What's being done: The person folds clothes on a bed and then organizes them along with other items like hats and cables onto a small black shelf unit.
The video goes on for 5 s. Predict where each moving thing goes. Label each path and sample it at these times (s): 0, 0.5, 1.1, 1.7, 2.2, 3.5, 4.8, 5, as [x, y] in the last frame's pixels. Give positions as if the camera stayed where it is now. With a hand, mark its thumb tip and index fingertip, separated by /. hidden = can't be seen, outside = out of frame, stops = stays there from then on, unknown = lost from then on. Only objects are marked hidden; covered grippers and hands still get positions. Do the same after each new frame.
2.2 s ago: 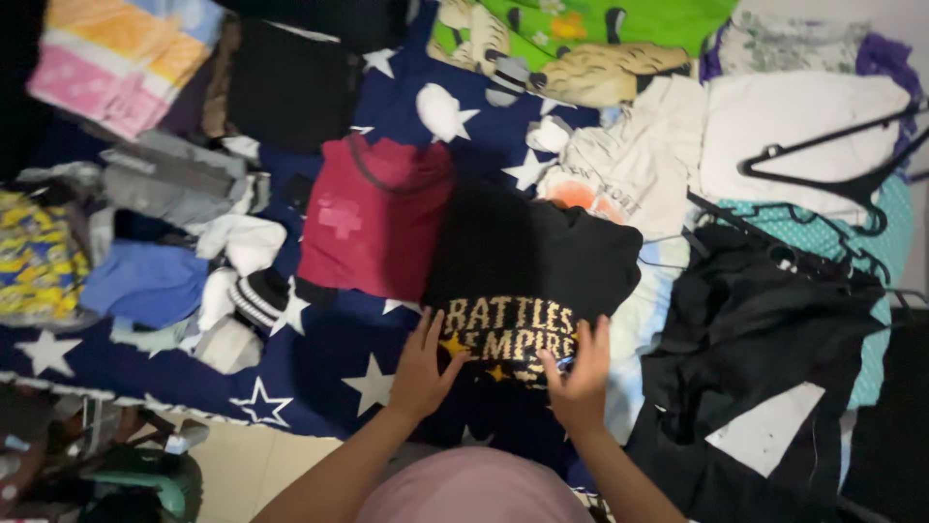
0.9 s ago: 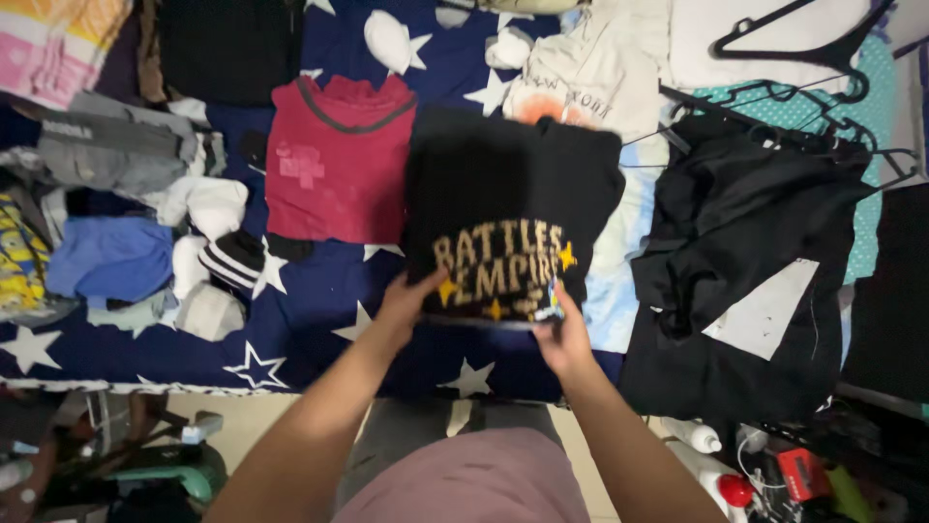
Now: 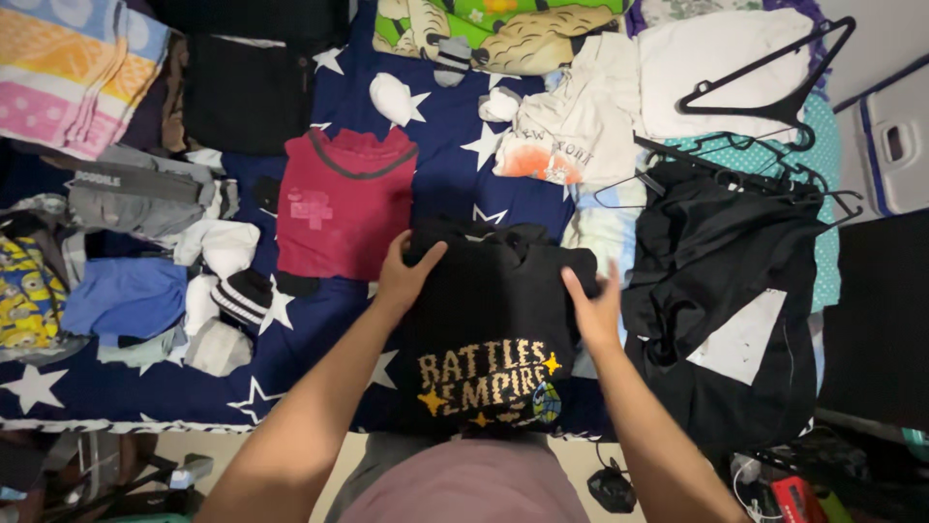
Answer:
folded black Battles Empire T-shirt stack: [491, 325] [478, 322] [483, 307] [477, 313] [481, 306] stops
left hand: [437, 249]/[404, 231] [413, 225]/[383, 221] [486, 273]/[468, 224] [481, 351]/[469, 285] [490, 372]/[480, 301] outside [257, 503]/[248, 495] [278, 467]/[274, 451]
right hand: [567, 278]/[609, 262] [554, 242]/[575, 237] [498, 271]/[526, 231] [500, 331]/[537, 280] [499, 350]/[530, 295] [412, 347]/[445, 296] [470, 334]/[474, 330] [504, 316]/[521, 295]

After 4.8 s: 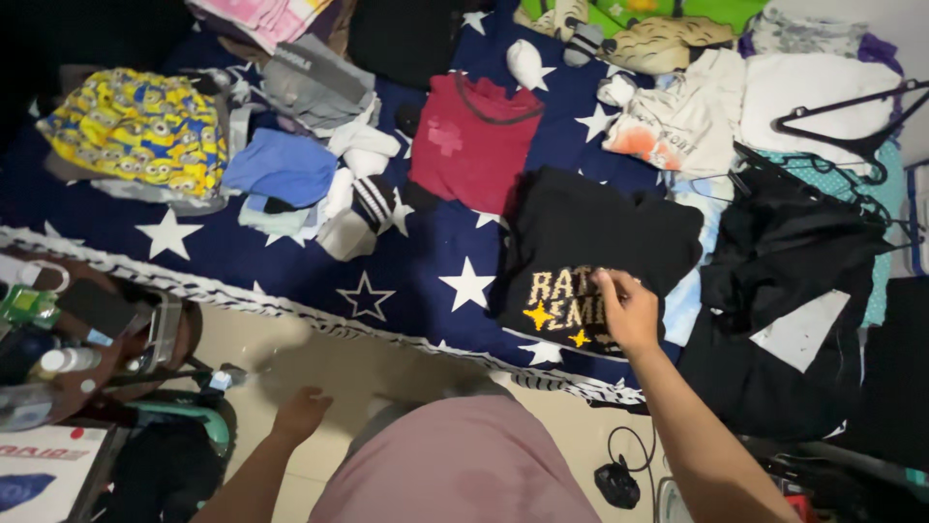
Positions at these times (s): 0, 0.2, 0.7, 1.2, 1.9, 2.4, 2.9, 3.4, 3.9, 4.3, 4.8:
folded black Battles Empire T-shirt stack: [597, 261] [597, 261] [609, 270] [584, 280] [596, 276] [618, 264] [623, 264] [639, 272] [633, 292] [605, 292] [605, 295]
left hand: [335, 393]/[321, 386] [370, 363]/[362, 350] [527, 267]/[516, 277] [484, 280]/[482, 277] [504, 261]/[497, 265] [600, 278]/[598, 224] [594, 331]/[602, 281] [578, 340]/[596, 315] [547, 337]/[556, 315] [504, 318]/[489, 311] [506, 339]/[502, 326]
right hand: [603, 278]/[598, 279] [643, 268]/[661, 254] [638, 265]/[663, 245] [667, 241]/[672, 251] [679, 230]/[691, 238] [622, 237]/[646, 203] [623, 235]/[646, 202] [612, 327]/[614, 294] [662, 352]/[681, 334] [645, 356]/[646, 364] [635, 375]/[647, 384]

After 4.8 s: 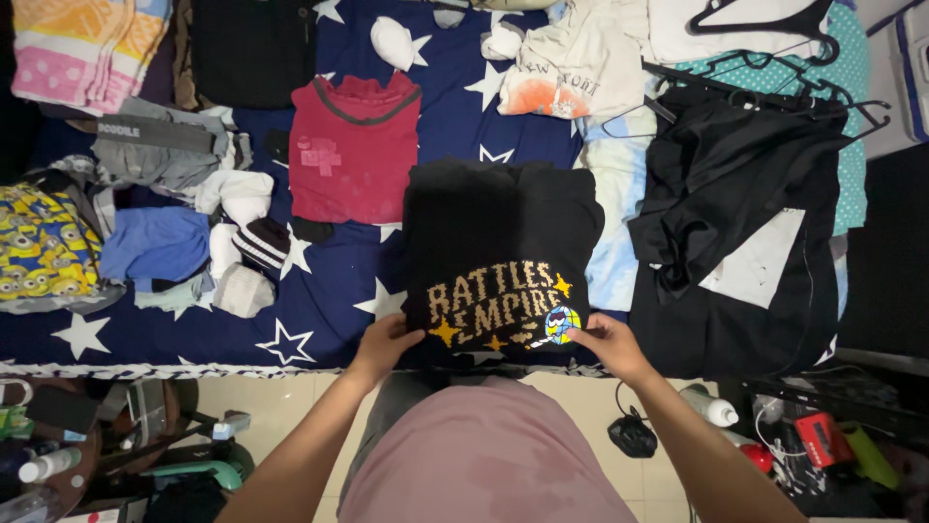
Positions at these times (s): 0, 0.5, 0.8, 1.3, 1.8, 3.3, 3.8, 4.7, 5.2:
folded black Battles Empire T-shirt stack: [501, 264] [504, 263] [519, 256] [519, 256] [519, 256] [519, 256] [519, 256] hidden hidden
left hand: [421, 333]/[421, 320] [419, 347]/[414, 323] [420, 321]/[408, 313] [459, 335]/[451, 278] [433, 348]/[424, 303] [629, 407]/[646, 401] [762, 496]/[782, 488] outside outside
right hand: [571, 334]/[586, 340] [576, 335]/[576, 334] [596, 284]/[597, 277] [512, 297]/[537, 251] [485, 286]/[516, 237] [642, 503]/[659, 495] outside outside outside

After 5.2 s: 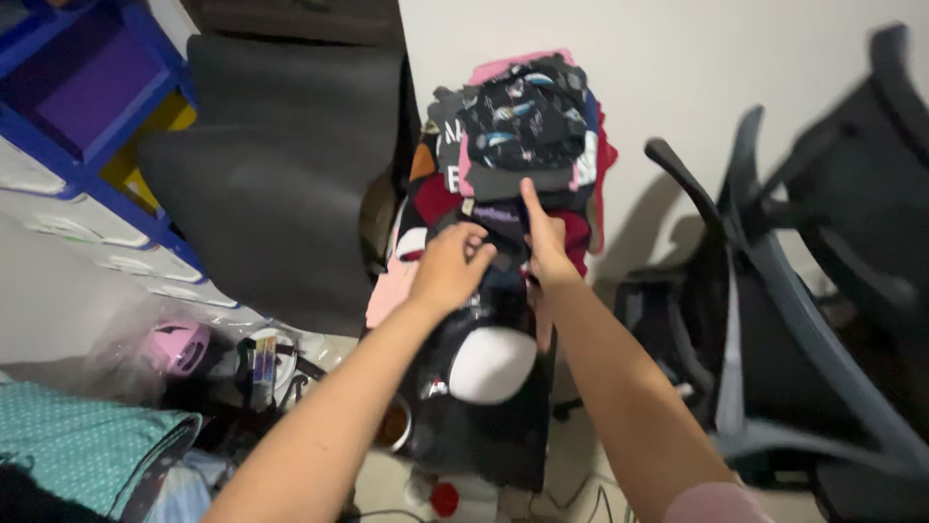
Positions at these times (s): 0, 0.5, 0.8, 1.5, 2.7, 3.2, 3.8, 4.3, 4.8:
stack of folded clothes with black patterned top: [523, 128] [523, 128] [523, 128] [523, 128] [511, 169] [504, 160] [489, 146] [487, 80] outside
left hand: [491, 250]/[482, 235] [493, 216]/[484, 206] [495, 213]/[486, 201] [427, 210]/[423, 214] [442, 183]/[449, 201] [452, 187]/[432, 197] [454, 166]/[449, 191] [435, 88]/[427, 115] outside/[379, 25]
right hand: [526, 186]/[520, 210] [527, 153]/[518, 164] [537, 151]/[531, 170] [615, 167]/[604, 188] [572, 166]/[604, 166] [551, 176]/[560, 204] [544, 165]/[542, 178] [547, 76]/[539, 93] outside

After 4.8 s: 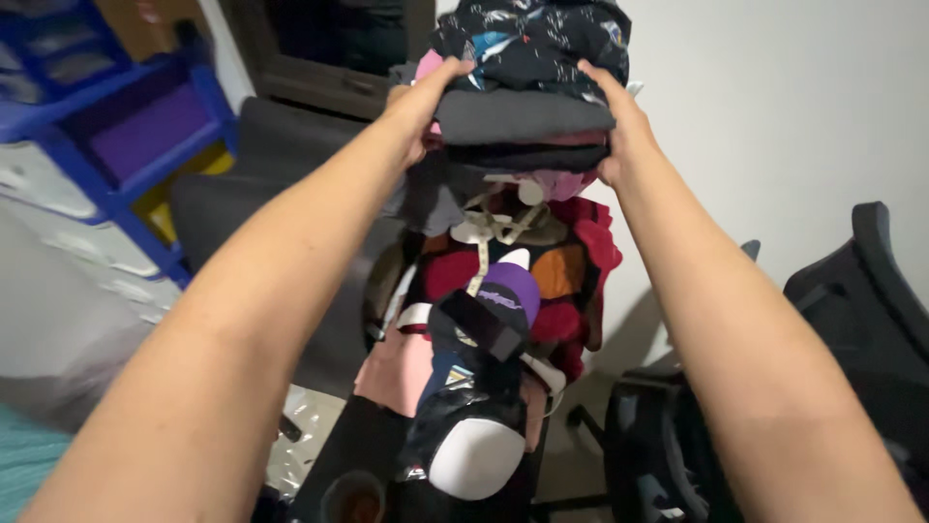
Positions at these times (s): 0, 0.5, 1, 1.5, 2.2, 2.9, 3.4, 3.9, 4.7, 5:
stack of folded clothes with black patterned top: [525, 84] [390, 147] outside outside hidden hidden hidden hidden outside outside
left hand: [468, 69]/[458, 94] [323, 107]/[315, 134] outside unknown
right hand: [588, 69]/[572, 85] [454, 109]/[437, 116] [27, 251]/[8, 267] outside outside unknown

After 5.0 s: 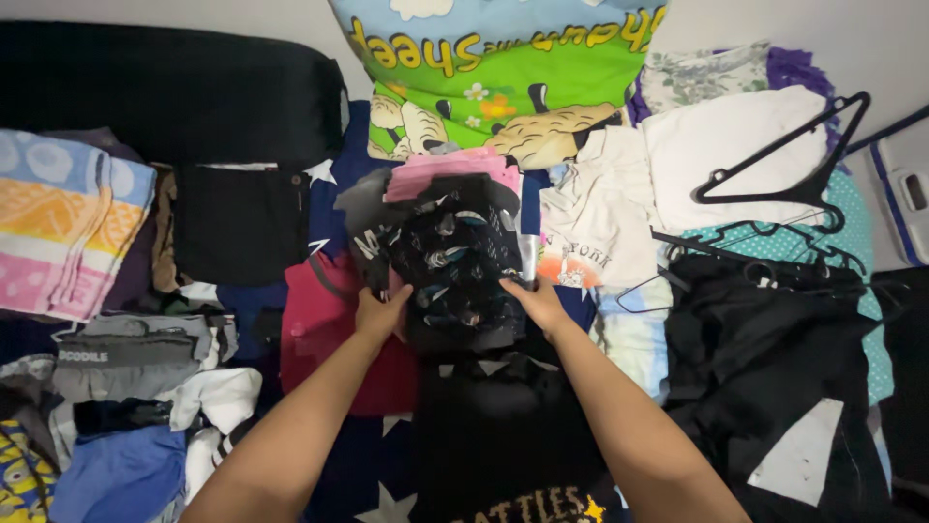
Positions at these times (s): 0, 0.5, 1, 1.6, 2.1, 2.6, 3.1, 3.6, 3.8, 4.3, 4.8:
stack of folded clothes with black patterned top: [453, 259] [485, 252] [485, 252] hidden hidden hidden hidden hidden hidden hidden hidden
left hand: [408, 290]/[376, 289] [512, 382]/[507, 354] outside/[734, 507] outside outside outside outside outside outside outside outside
right hand: [506, 282]/[515, 280] [600, 343]/[619, 328] outside outside outside outside outside outside outside outside outside

